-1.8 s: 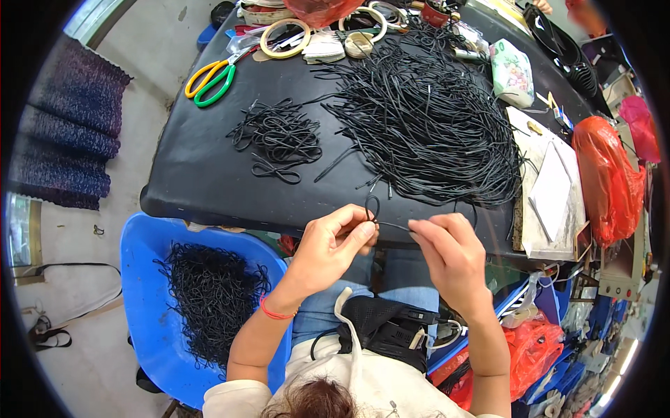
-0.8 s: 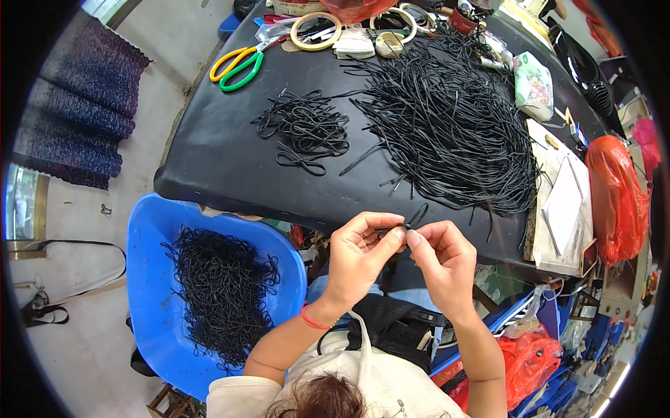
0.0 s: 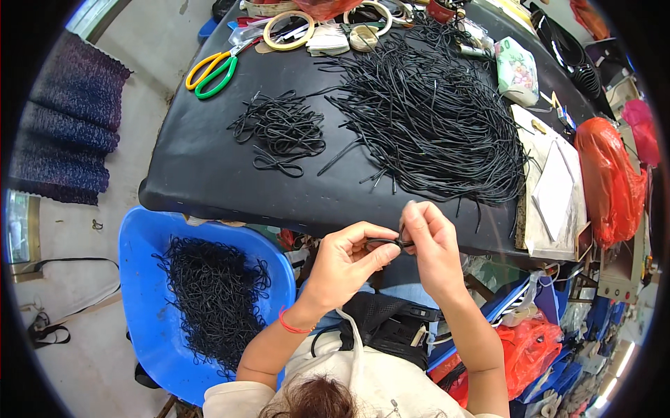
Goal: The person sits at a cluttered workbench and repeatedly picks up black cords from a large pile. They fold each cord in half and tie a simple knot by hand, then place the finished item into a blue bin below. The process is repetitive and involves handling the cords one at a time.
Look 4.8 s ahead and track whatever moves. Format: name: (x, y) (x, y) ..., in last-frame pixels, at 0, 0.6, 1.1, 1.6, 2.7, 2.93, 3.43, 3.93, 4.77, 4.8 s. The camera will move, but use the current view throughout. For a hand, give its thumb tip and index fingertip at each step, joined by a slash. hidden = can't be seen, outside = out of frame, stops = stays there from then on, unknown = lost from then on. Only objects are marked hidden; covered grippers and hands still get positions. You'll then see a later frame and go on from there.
black cord: (399, 241) (399, 241) (401, 244) (390, 229) (398, 224) (395, 227) (411, 254) (404, 227) (412, 240) (413, 241)
left hand: (394, 250)/(394, 237) (393, 253)/(396, 244) (397, 252)/(399, 248) (390, 242)/(395, 236) (392, 227)/(397, 210) (397, 225)/(408, 225) (408, 251)/(418, 257) (397, 232)/(402, 219) (408, 248)/(412, 236) (409, 249)/(412, 236)
right hand: (404, 213)/(404, 225) (407, 216)/(406, 235) (404, 219)/(407, 232) (417, 207)/(411, 212) (416, 245)/(404, 223) (423, 239)/(418, 227) (421, 215)/(405, 232) (415, 234)/(411, 226) (424, 222)/(422, 223) (424, 222)/(424, 223)

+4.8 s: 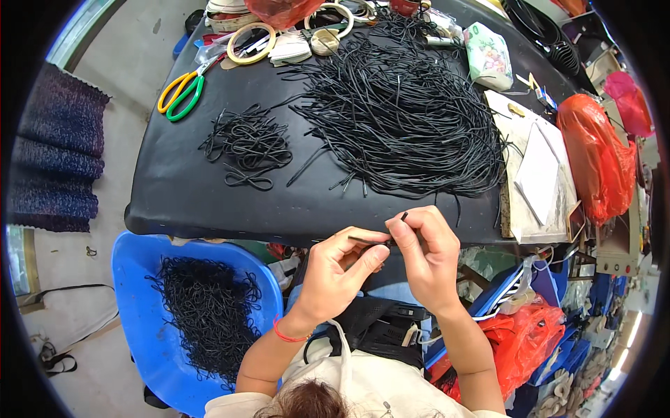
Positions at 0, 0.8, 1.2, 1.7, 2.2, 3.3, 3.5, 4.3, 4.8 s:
black cord: (387, 242) (373, 234) (248, 163) hidden hidden hidden hidden hidden hidden
black cord: hidden hidden hidden (364, 197) (340, 189) (367, 233) (363, 211) (350, 207) (345, 232)
left hand: (384, 251)/(387, 237) (352, 223)/(370, 217) (253, 164)/(246, 158) (345, 204)/(351, 191) (333, 196)/(344, 191) (352, 237)/(359, 231) (351, 223)/(360, 205) (347, 218)/(343, 205) (350, 235)/(331, 210)
right hand: (396, 222)/(397, 222) (409, 205)/(382, 225) (393, 195)/(399, 182) (377, 202)/(377, 192) (361, 199)/(357, 184) (383, 218)/(381, 205) (377, 220)/(375, 211) (359, 218)/(369, 224) (356, 219)/(359, 217)

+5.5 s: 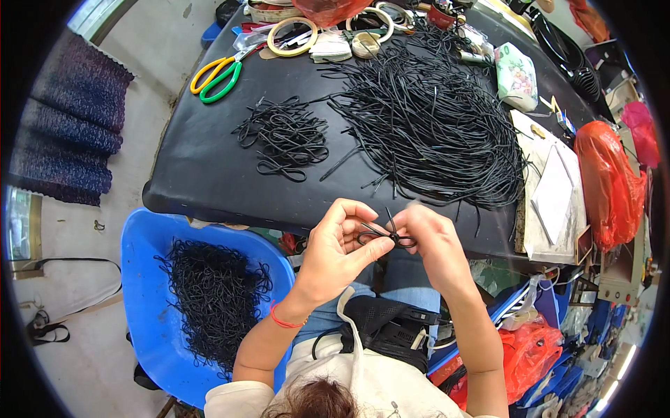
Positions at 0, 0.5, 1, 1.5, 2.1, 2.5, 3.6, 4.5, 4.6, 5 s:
black cord: (394, 236) (396, 244) (400, 237) (393, 226) (388, 221) (394, 230) (407, 230) (396, 229) (400, 229) (400, 236)
left hand: (387, 241)/(376, 217) (397, 254)/(397, 253) (397, 251)/(399, 248) (388, 236)/(396, 236) (388, 224)/(396, 215) (392, 232)/(406, 234) (398, 237)/(401, 232) (391, 240)/(394, 241) (395, 238)/(398, 240) (398, 241)/(399, 248)
right hand: (408, 207)/(395, 223) (401, 216)/(400, 229) (407, 211)/(408, 219) (406, 229)/(400, 224) (400, 242)/(393, 236) (404, 216)/(392, 218) (420, 218)/(412, 225) (426, 223)/(417, 220) (414, 236)/(408, 229) (413, 246)/(405, 236)

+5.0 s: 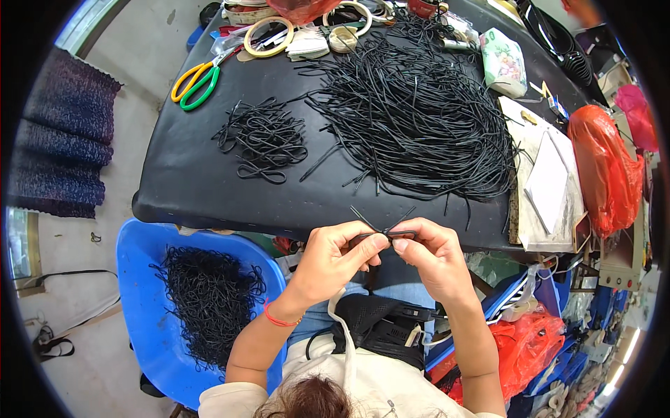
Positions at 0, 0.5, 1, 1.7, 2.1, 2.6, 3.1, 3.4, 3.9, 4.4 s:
black cord: (384, 234) (340, 209) hidden hidden hidden hidden hidden hidden hidden hidden
black cord: hidden hidden (395, 190) (380, 197) (358, 189) (368, 202) (387, 232) (369, 211) stops
left hand: (382, 239)/(384, 246) (351, 216)/(348, 221) (334, 187)/(340, 166) (362, 207)/(361, 205) (358, 195)/(370, 192) (355, 203)/(365, 202) (365, 236)/(372, 227) (364, 218)/(374, 198) (364, 221)/(364, 205) (371, 226)/(358, 206)
right hand: (398, 244)/(390, 233) (421, 219)/(413, 214) (405, 196)/(405, 186) (419, 194)/(420, 184) (381, 201)/(375, 186) (388, 213)/(388, 198) (404, 213)/(397, 201) (387, 230)/(381, 213) (378, 226)/(382, 226) (384, 220)/(393, 211)

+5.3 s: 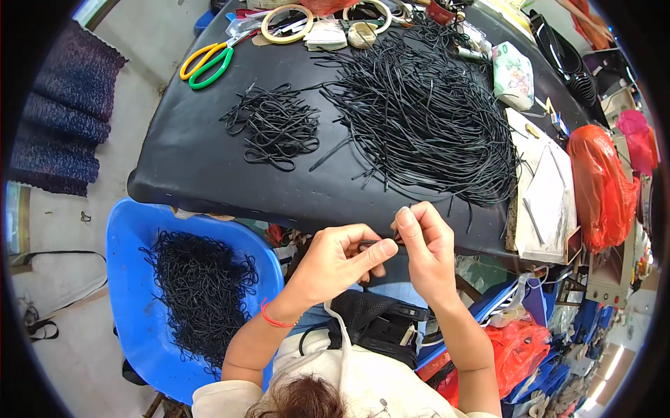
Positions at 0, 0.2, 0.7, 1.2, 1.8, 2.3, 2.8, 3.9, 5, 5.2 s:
black cord: (392, 241) (391, 238) (400, 237) (391, 227) (385, 211) (391, 229) (396, 238) hidden hidden hidden
left hand: (390, 246)/(387, 253) (392, 247)/(394, 255) (393, 249)/(401, 244) (383, 233)/(388, 233) (381, 211)/(392, 201) (385, 230)/(399, 229) (386, 237)/(401, 238) (299, 165)/(292, 164) (369, 203)/(385, 198) (352, 194)/(368, 194)
right hand: (400, 214)/(397, 225) (400, 218)/(400, 233) (411, 205)/(411, 231) (401, 232)/(400, 225) (398, 237)/(391, 225) (405, 214)/(391, 214) (417, 198)/(399, 219) (417, 201)/(419, 191) (393, 212)/(385, 191) (390, 215)/(387, 195)

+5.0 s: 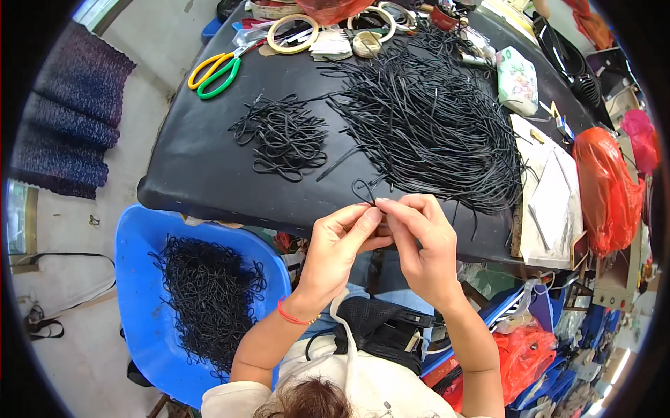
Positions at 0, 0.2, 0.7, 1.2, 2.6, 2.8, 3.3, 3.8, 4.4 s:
black cord: (371, 200) (359, 196) (372, 220) (400, 200) (385, 246) (390, 255) (396, 254) (399, 247) (409, 253)
left hand: (373, 212)/(388, 207) (356, 204)/(372, 203) (370, 225)/(382, 227) (386, 238)/(393, 211) (384, 254)/(383, 239) (389, 268)/(388, 252) (395, 265)/(397, 251) (393, 253)/(394, 242) (404, 265)/(403, 258)
right hand: (396, 221)/(388, 201) (394, 223)/(390, 204) (391, 232)/(387, 219) (420, 210)/(413, 204) (394, 226)/(390, 229) (396, 219)/(398, 226) (398, 220)/(405, 229) (421, 228)/(408, 243) (417, 224)/(421, 246)

